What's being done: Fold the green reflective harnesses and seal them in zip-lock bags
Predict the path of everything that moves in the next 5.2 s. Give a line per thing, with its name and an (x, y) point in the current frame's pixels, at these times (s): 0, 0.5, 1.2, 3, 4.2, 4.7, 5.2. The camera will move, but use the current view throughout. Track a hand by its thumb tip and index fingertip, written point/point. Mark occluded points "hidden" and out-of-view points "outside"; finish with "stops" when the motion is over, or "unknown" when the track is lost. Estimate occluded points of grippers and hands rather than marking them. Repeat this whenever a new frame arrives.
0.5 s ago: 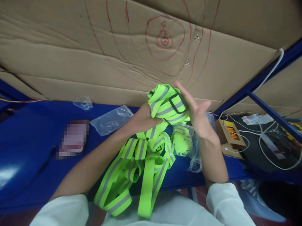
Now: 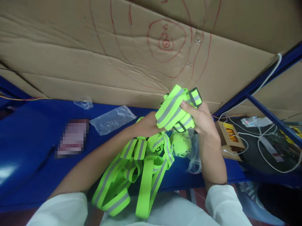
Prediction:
green reflective harness: (177, 109) (159, 115) (160, 105) (176, 104) (167, 114) (165, 114) (167, 120)
clear zip-lock bag: (112, 120) (112, 120) (112, 120) hidden (127, 105) (127, 108) (128, 113)
left hand: (174, 129)/(173, 124) (167, 129)/(168, 100) (166, 119)/(161, 98) unknown
right hand: (178, 101)/(177, 99) (160, 106)/(155, 109) (154, 117)/(163, 92) (171, 104)/(176, 91) (169, 115)/(166, 105) (163, 106)/(164, 101) (166, 113)/(162, 108)

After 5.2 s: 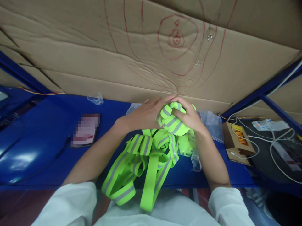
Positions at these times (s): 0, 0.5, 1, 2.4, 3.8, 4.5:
green reflective harness: (174, 118) (177, 124) (179, 117) (160, 136) (155, 134) (152, 134)
clear zip-lock bag: (136, 109) (135, 109) (138, 111) (130, 133) (131, 128) (136, 128)
left hand: (167, 126)/(176, 98) (168, 128)/(179, 100) (171, 129)/(181, 96) (154, 141)/(165, 124) (154, 136)/(159, 121) (155, 136)/(165, 125)
right hand: (172, 111)/(170, 106) (176, 116)/(173, 113) (177, 109)/(175, 103) (156, 135)/(160, 126) (158, 137)/(158, 127) (155, 137)/(153, 136)

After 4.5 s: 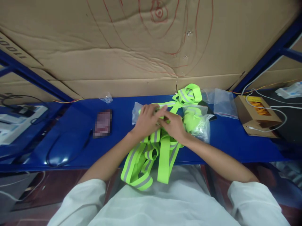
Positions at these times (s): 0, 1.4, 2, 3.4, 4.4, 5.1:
green reflective harness: (156, 116) (162, 109) (173, 135) (164, 151) (162, 156) (160, 150)
clear zip-lock bag: (140, 112) (161, 108) (173, 132) (164, 149) (163, 152) (161, 148)
green reflective harness: (140, 161) (149, 136) (141, 109) stops
green reflective harness: (169, 148) (173, 140) (164, 111) (164, 108) stops
left hand: (160, 119)/(167, 105) (165, 178)/(172, 154) (152, 129)/(156, 121) (161, 130)/(159, 135) (162, 134)/(162, 135) (160, 130)/(158, 134)
right hand: (159, 118)/(157, 118) (173, 101)/(173, 104) (183, 115)/(183, 118) (173, 132)/(168, 132) (175, 139)/(171, 137) (174, 137)/(171, 135)

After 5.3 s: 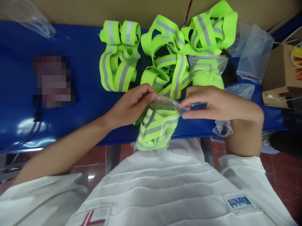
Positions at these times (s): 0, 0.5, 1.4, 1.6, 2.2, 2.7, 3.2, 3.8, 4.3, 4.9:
green reflective harness: (157, 129) (158, 122) (155, 112) (155, 111) (156, 113) (158, 114) (158, 119) (158, 121) (154, 125) (154, 125)
clear zip-lock bag: (158, 124) (158, 115) (156, 108) (157, 107) (157, 107) (158, 109) (158, 114) (159, 117) (154, 122) (154, 121)
left hand: (160, 95)/(155, 102) (154, 86)/(160, 89) (150, 79)/(154, 78) (147, 78)/(151, 76) (147, 79)/(152, 76) (150, 82)/(155, 80) (155, 87)/(159, 87) (160, 90)/(162, 91) (160, 95)/(160, 95) (158, 92)/(159, 93)
right hand: (182, 118)/(179, 115) (181, 100)/(182, 98) (177, 94)/(182, 93) (180, 92)/(183, 91) (179, 92)/(183, 92) (174, 95)/(182, 94) (174, 97)/(178, 98) (168, 97)/(173, 98) (162, 103)/(167, 101) (162, 98)/(165, 98)

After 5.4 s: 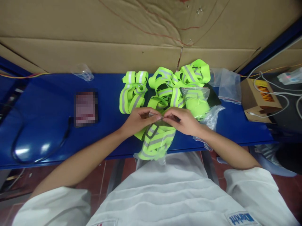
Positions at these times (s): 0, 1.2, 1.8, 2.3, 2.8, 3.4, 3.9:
green reflective harness: (157, 142) (157, 136) (159, 137) (158, 136) (159, 128) (163, 124) (167, 118)
clear zip-lock bag: (157, 139) (158, 132) (159, 133) (160, 132) (160, 124) (164, 119) (167, 113)
left hand: (162, 118)/(161, 118) (160, 113)/(161, 115) (161, 114)/(162, 118) (162, 114)/(162, 118) (155, 106)/(158, 110) (156, 114)/(162, 104) (164, 125)/(167, 111)
right hand: (163, 120)/(165, 121) (162, 71)/(170, 81) (164, 76)/(170, 83) (166, 74)/(170, 80) (160, 82)/(161, 84) (180, 105)/(182, 108) (184, 95)/(184, 101)

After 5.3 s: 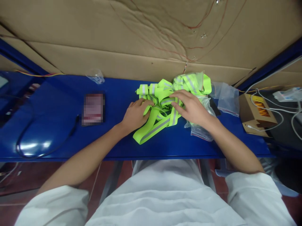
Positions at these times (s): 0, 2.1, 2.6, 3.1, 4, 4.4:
green reflective harness: (147, 96) hidden (149, 36) (173, 45) (157, 89) (159, 85)

